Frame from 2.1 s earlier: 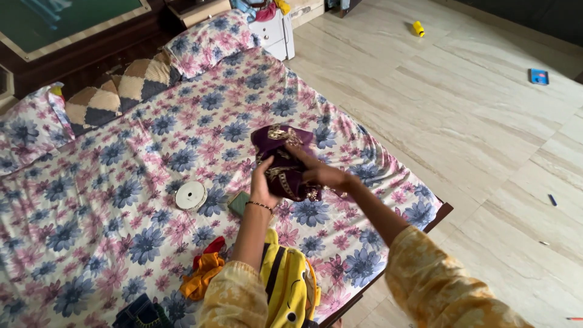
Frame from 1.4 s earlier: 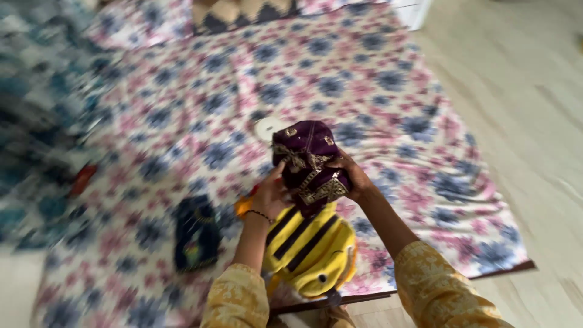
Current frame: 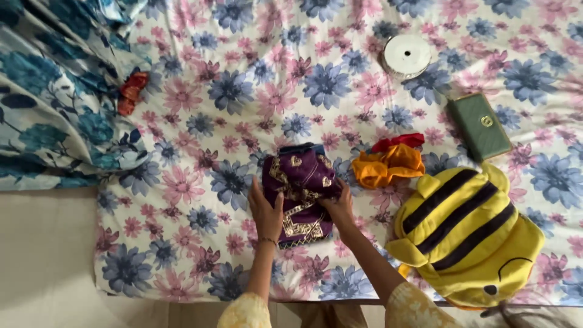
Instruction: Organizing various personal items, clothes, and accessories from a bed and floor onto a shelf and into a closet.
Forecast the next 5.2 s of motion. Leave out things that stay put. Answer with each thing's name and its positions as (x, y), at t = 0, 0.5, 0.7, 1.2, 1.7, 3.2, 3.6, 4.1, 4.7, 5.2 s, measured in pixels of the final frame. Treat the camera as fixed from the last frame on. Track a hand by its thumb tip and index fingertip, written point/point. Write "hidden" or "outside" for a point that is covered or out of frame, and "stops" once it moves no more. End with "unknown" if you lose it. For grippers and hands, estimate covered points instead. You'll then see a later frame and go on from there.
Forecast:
purple cloth with gold embroidery: (299, 196) (288, 197) (286, 196) (269, 214) (217, 320) outside outside outside outside outside
folded blue denim garment: (302, 149) (302, 149) (302, 149) (246, 158) (124, 318) outside outside outside outside outside
left hand: (286, 193)/(259, 175) (302, 193)/(281, 172) (298, 192)/(277, 171) (276, 210)/(245, 189) outside outside outside outside outside outside
right hand: (322, 202)/(340, 179) (309, 185)/(315, 181) (303, 186)/(303, 180) (288, 205)/(283, 204) (236, 273)/(233, 277) outside outside outside outside outside

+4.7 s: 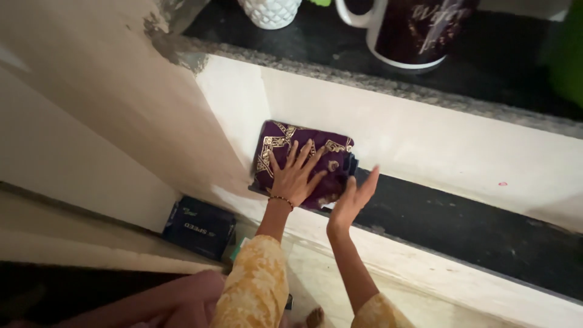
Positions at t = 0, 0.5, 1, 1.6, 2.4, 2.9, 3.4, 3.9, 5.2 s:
folded blue denim garment: (350, 169) (356, 186) (356, 186) hidden hidden hidden hidden hidden hidden
left hand: (324, 176)/(323, 147) (305, 172)/(302, 151) (307, 175)/(304, 155) (404, 187)/(414, 163) outside outside outside outside outside
right hand: (359, 182)/(378, 171) (311, 172)/(322, 151) (311, 175)/(322, 153) (406, 191)/(432, 169) outside outside unknown

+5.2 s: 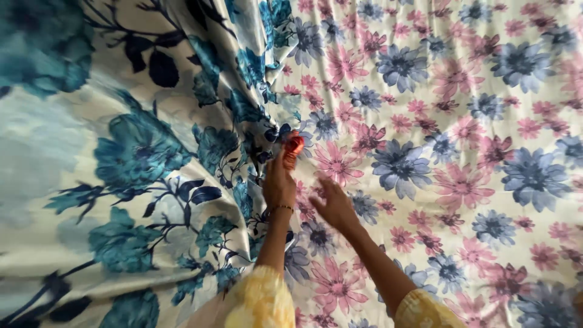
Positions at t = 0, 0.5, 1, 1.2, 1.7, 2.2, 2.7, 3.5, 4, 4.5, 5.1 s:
red ribbon bundle: (292, 150) (343, 204) (379, 239) (381, 249) (387, 257) (499, 253) (516, 221) (569, 197) (573, 140) (568, 149) (510, 204)
white round lace spool: (570, 160) (570, 160) (570, 160) (570, 160) (570, 160) (570, 160) (570, 160) (570, 160) (567, 143) (569, 157) (513, 211)
left hand: (284, 173)/(281, 148) (340, 238)/(340, 215) (355, 272)/(355, 272) (377, 276)/(373, 271) (393, 267)/(411, 273) (528, 274)/(522, 266) (525, 221)/(520, 222) outside/(577, 160) outside/(555, 132) outside/(579, 152) (573, 229)/(546, 201)
right hand: (310, 199)/(321, 177) (338, 224)/(339, 212) (379, 276)/(386, 267) (390, 291)/(392, 281) (405, 311)/(401, 297) (538, 314)/(553, 295) (579, 262)/outside outside outside outside outside/(572, 218)

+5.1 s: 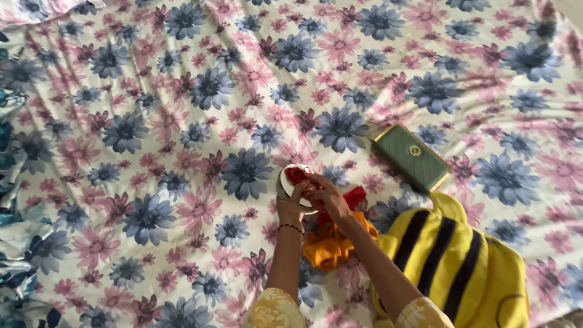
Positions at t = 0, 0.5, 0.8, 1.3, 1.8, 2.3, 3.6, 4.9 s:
red ribbon bundle: (303, 182) (288, 223) (292, 232) (303, 242) (387, 294) outside outside outside
white round lace spool: (299, 189) (276, 219) (278, 225) (289, 234) (375, 272) outside outside outside
orange and red scrunchies: (335, 239) (334, 226) (332, 226) (379, 225) (462, 288) outside outside hidden
left hand: (304, 186)/(288, 173) (276, 222)/(262, 208) (277, 237)/(269, 221) (284, 247)/(287, 233) (372, 290)/(367, 268) outside outside outside
right hand: (318, 194)/(309, 176) (343, 210)/(342, 189) (331, 242)/(332, 218) (392, 227)/(377, 225) (488, 297)/(469, 289) outside outside outside

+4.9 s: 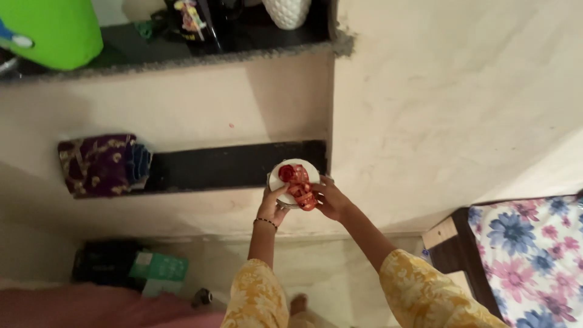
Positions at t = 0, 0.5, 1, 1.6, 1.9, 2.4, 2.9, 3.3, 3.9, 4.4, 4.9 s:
red ribbon bundle: (299, 187) (304, 154) (306, 135) (306, 126) (309, 122) (316, 138) stops
white round lace spool: (294, 182) (301, 149) (302, 142) (297, 134) (297, 134) (301, 144) stops
left hand: (286, 184)/(285, 176) (293, 149)/(283, 143) (301, 147)/(287, 138) (293, 140)/(285, 119) (294, 142)/(296, 125) (310, 142)/(307, 118) (442, 252)/(459, 220) outside outside outside outside
right hand: (312, 183)/(312, 177) (310, 155)/(320, 143) (292, 139)/(308, 128) (298, 137)/(308, 120) (301, 137)/(306, 118) (305, 143)/(311, 121) (440, 254)/(483, 252) outside outside outside unknown

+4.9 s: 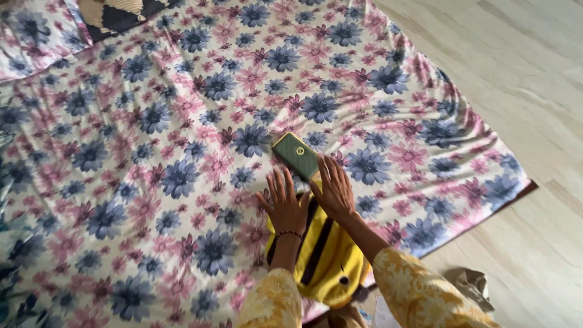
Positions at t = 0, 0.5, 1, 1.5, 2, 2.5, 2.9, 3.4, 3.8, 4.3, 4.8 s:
green wallet with gold trim: (297, 156) (297, 156) (298, 157) (300, 158) (219, 227) outside outside outside outside outside outside
left hand: (308, 191)/(284, 168) (303, 156)/(279, 141) (297, 163)/(291, 158) (288, 169)/(282, 158) (203, 262)/(203, 253) outside outside outside outside outside outside
right hand: (311, 183)/(322, 158) (303, 154)/(313, 127) (300, 159)/(314, 144) (303, 157)/(312, 156) (215, 244)/(218, 234) outside outside outside outside outside outside

